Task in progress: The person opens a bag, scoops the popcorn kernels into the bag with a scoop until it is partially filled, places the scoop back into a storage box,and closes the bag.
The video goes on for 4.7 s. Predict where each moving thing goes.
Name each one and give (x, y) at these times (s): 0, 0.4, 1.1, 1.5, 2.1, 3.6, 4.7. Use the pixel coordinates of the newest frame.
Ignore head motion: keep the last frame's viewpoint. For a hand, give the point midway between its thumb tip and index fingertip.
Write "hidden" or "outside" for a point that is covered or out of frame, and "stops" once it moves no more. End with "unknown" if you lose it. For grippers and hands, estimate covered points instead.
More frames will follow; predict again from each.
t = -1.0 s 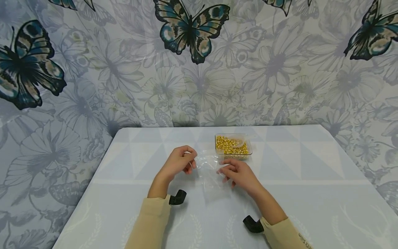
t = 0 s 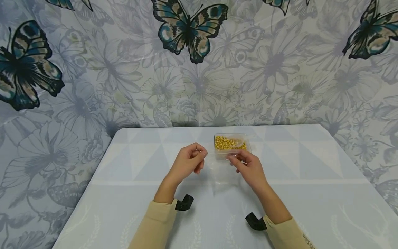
left hand: (207, 155) (206, 152) (211, 154) (214, 159) (217, 162) (220, 161) (227, 167)

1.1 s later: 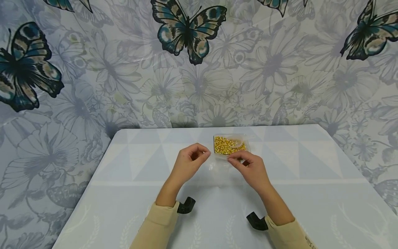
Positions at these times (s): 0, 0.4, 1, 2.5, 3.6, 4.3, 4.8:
left hand: (210, 154) (213, 159) (216, 163) (219, 161) (226, 167) stops

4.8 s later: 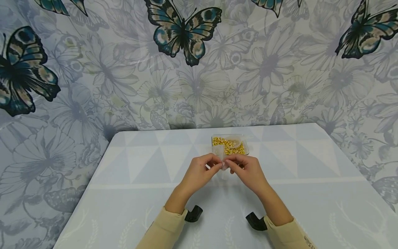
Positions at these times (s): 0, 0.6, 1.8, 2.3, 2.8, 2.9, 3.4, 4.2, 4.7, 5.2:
left hand: (223, 167) (224, 169) (223, 171) (222, 171) (221, 172) (220, 172) (217, 172) (210, 169) (211, 169) (213, 165)
right hand: (225, 163) (225, 164) (224, 168) (224, 169) (226, 169) (226, 169) (228, 167) (237, 161) (236, 161) (233, 162)

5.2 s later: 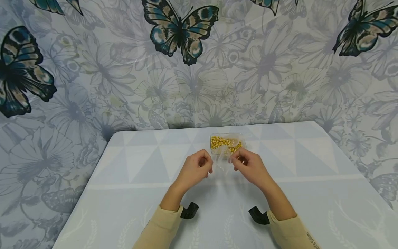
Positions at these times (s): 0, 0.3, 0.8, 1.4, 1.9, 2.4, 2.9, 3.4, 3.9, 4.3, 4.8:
left hand: (212, 164) (211, 153) (219, 156) (219, 162) (217, 162) (217, 164) (219, 165) (217, 162) (215, 159) stops
right hand: (232, 161) (228, 163) (224, 168) (225, 165) (228, 161) (227, 161) (226, 161) (226, 160) (226, 160) (226, 164) (227, 167)

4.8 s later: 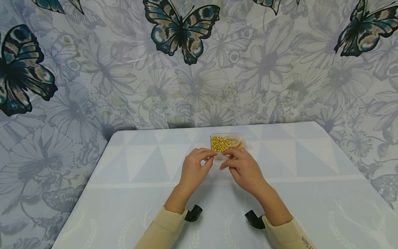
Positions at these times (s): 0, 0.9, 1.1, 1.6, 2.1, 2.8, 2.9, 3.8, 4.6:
clear plastic zip bag: (217, 168) (218, 168) (219, 168) (219, 168) (218, 166) (212, 163) (211, 162) (205, 161) hidden
left hand: (215, 156) (213, 161) (213, 159) (214, 157) (212, 156) (204, 152) (203, 151) (196, 148) unknown
right hand: (227, 167) (227, 160) (227, 159) (227, 158) (227, 156) (243, 146) (247, 145) (249, 149) (245, 152)

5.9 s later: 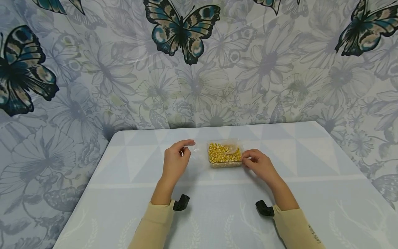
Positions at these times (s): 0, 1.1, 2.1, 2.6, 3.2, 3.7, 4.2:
clear box of popcorn kernels: (225, 154) (220, 162) stops
clear plastic scoop: (233, 149) (230, 157) (228, 159) (228, 159) (229, 159) (231, 159) (233, 158)
right hand: (242, 160) (239, 170) (245, 165) (245, 152) (239, 159) (241, 157) (245, 155)

